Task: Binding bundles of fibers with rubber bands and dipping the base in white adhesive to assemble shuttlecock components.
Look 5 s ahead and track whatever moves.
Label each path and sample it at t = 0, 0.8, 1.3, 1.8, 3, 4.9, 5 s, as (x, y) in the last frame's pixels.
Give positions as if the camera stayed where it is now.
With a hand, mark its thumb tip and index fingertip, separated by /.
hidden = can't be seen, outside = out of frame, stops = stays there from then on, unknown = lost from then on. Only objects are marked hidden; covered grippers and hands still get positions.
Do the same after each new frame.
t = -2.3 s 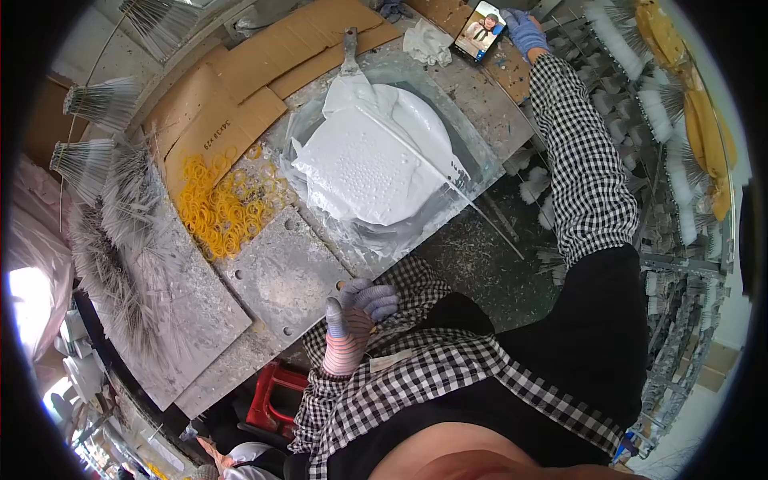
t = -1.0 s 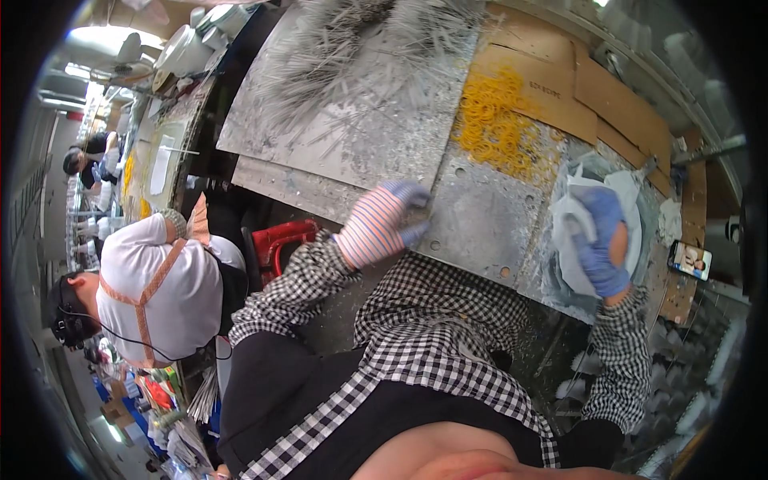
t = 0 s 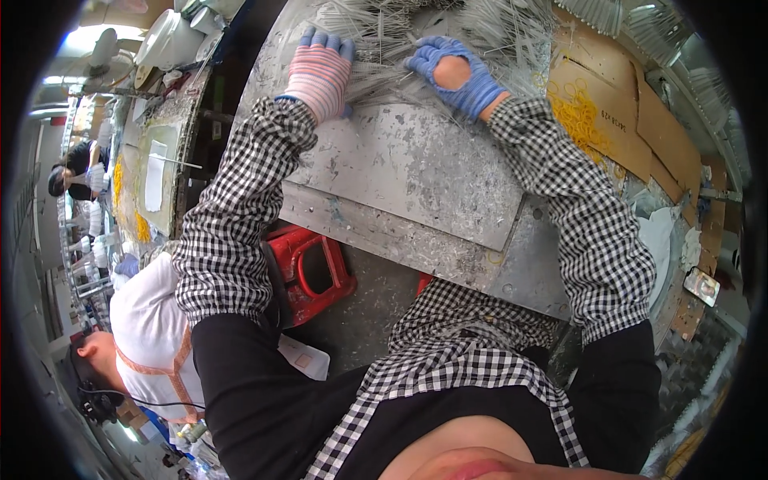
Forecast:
bundle of grey-white fibers: (350, 74) (346, 113) (342, 136) (395, 178) (364, 207) hidden hidden
left hand: (345, 106)/(355, 35) (339, 144)/(334, 100) (329, 160)/(332, 122) (371, 186)/(377, 159) (354, 220)/(353, 194) (544, 268)/(552, 245) (545, 269)/(553, 245)
right hand: (424, 68)/(404, 54) (439, 92)/(418, 82) (472, 96)/(440, 70) (382, 138)/(376, 126) (488, 146)/(468, 134) (497, 300)/(510, 232) (494, 301)/(508, 234)

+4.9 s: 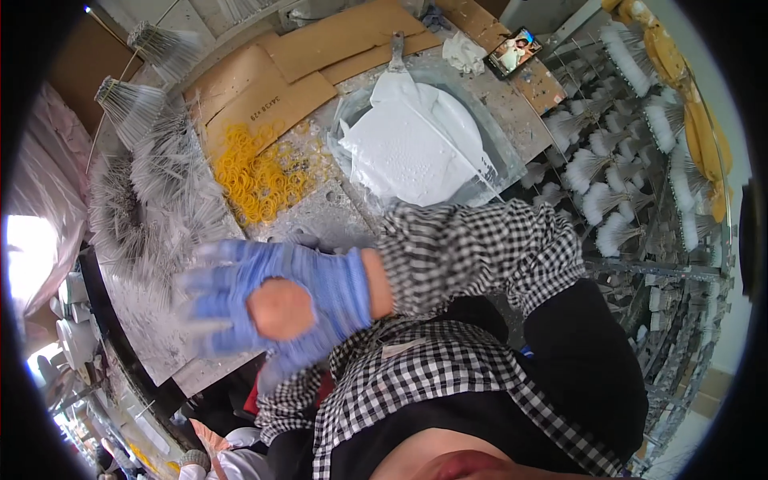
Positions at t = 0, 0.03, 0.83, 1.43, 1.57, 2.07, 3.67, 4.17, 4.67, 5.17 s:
bundle of grey-white fibers: hidden hidden hidden (281, 311) (289, 316) (328, 325) (318, 269) (310, 265) (302, 261) (315, 279)
left hand: (337, 258)/(322, 237) (340, 256)/(325, 235) (299, 246)/(306, 228) (238, 300)/(240, 292) (246, 307)/(249, 298) (283, 309)/(287, 295) (342, 270)/(318, 248) (332, 276)/(304, 255) (338, 263)/(315, 240) (340, 281)/(332, 257)
right hand: (273, 340)/(227, 294) (273, 342)/(226, 297) (277, 371)/(227, 326) (392, 302)/(384, 290) (381, 273)/(375, 263) (373, 283)/(352, 268) (332, 259)/(316, 240) (295, 390)/(227, 345) (323, 290)/(290, 232) (330, 300)/(303, 248)

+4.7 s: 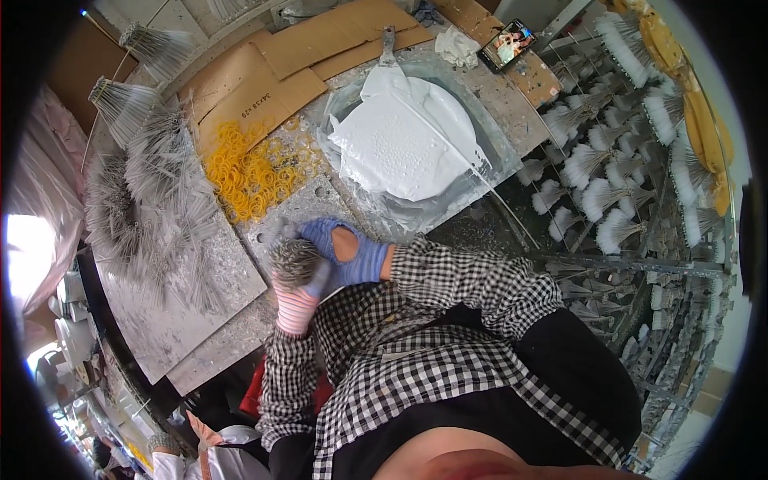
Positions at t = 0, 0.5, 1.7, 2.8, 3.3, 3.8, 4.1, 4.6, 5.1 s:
bundle of grey-white fibers: (295, 260) (308, 280) (339, 301) (346, 298) (343, 301) (350, 330) (381, 339) (362, 337) (296, 284)
left hand: (332, 263)/(308, 239) (334, 282)/(327, 257) (357, 332)/(347, 311) (363, 317)/(374, 302) (361, 322)/(363, 305) (356, 367)/(335, 287) (408, 357)/(392, 300) (391, 344)/(369, 293) (327, 268)/(259, 237)
right hand: (316, 291)/(283, 231) (324, 301)/(296, 247) (359, 338)/(348, 307) (356, 339)/(362, 280) (358, 349)/(350, 297) (382, 359)/(357, 327) (398, 359)/(369, 345) (389, 362)/(350, 337) (310, 292)/(294, 241)

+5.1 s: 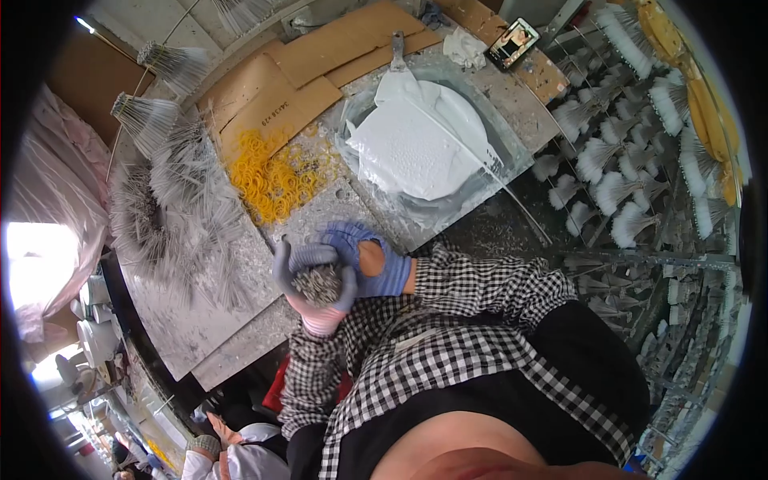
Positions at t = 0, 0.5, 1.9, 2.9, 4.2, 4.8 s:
bundle of grey-white fibers: (318, 283) (315, 289) (303, 257) hidden (327, 303) (329, 289)
left hand: (347, 266)/(283, 240) (331, 300)/(293, 258) (330, 246)/(310, 234) (322, 278)/(311, 266) (342, 284)/(341, 267) (351, 294)/(333, 258)
right hand: (333, 291)/(316, 243) (336, 328)/(311, 237) (349, 261)/(325, 213) (319, 417)/(254, 394) (345, 300)/(318, 252) (352, 295)/(329, 250)

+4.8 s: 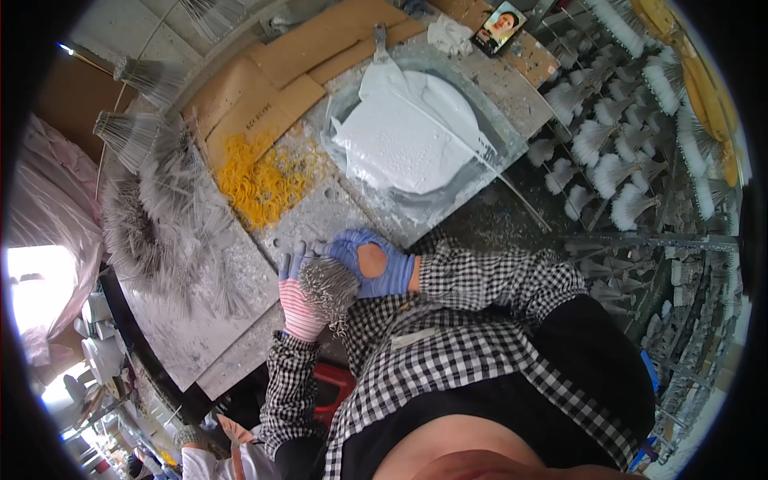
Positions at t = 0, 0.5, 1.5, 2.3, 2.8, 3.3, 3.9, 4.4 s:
bundle of grey-white fibers: (328, 288) (353, 294) (330, 321) (376, 284) (372, 319) (375, 337) (310, 284) (367, 347)
left hand: (350, 292)/(330, 256) (370, 328)/(355, 294) (363, 334)/(360, 319) (423, 317)/(409, 300) (378, 343)/(369, 287) (395, 319)/(382, 281) (340, 275)/(319, 264) (402, 383)/(365, 281)
right hand: (351, 293)/(325, 249) (374, 337)/(358, 291) (407, 301)/(398, 277) (386, 330)/(371, 295) (398, 341)/(389, 329) (390, 328)/(335, 294) (336, 298)/(311, 226) (400, 370)/(339, 333)

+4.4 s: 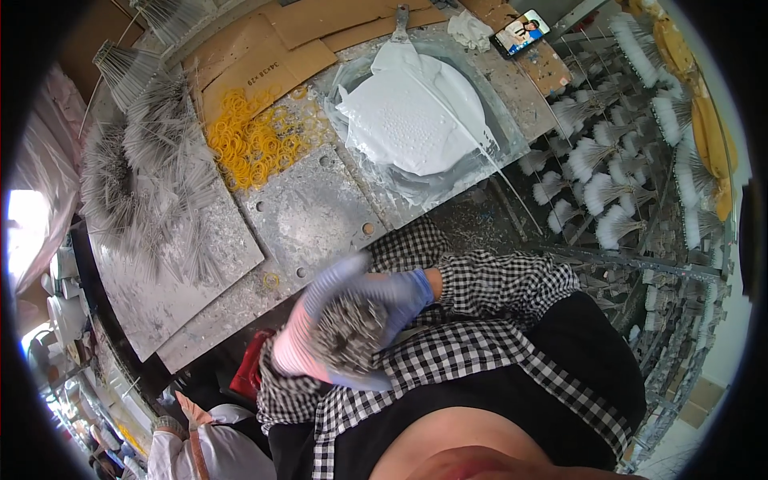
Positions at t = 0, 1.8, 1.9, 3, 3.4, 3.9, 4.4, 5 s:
bundle of grey-white fibers: (350, 329) hidden hidden (325, 239) (253, 217) (272, 225) (340, 231) (346, 270)
yellow rubber band: hidden hidden hidden (262, 118) (274, 165) hidden hidden (310, 227)
left hand: (387, 373)/(361, 252) (311, 233)/(295, 220) (304, 227)/(288, 214) (333, 218)/(321, 213) (287, 196)/(275, 187) (289, 221)/(286, 212) (363, 232)/(354, 213) (347, 265)/(337, 246)
right hand: (381, 358)/(317, 311) (253, 313)/(226, 273) (250, 328)/(218, 285) (264, 119)/(263, 113) (287, 162)/(284, 151) (319, 212)/(290, 209) (331, 164)/(340, 151) (314, 189)/(290, 187)

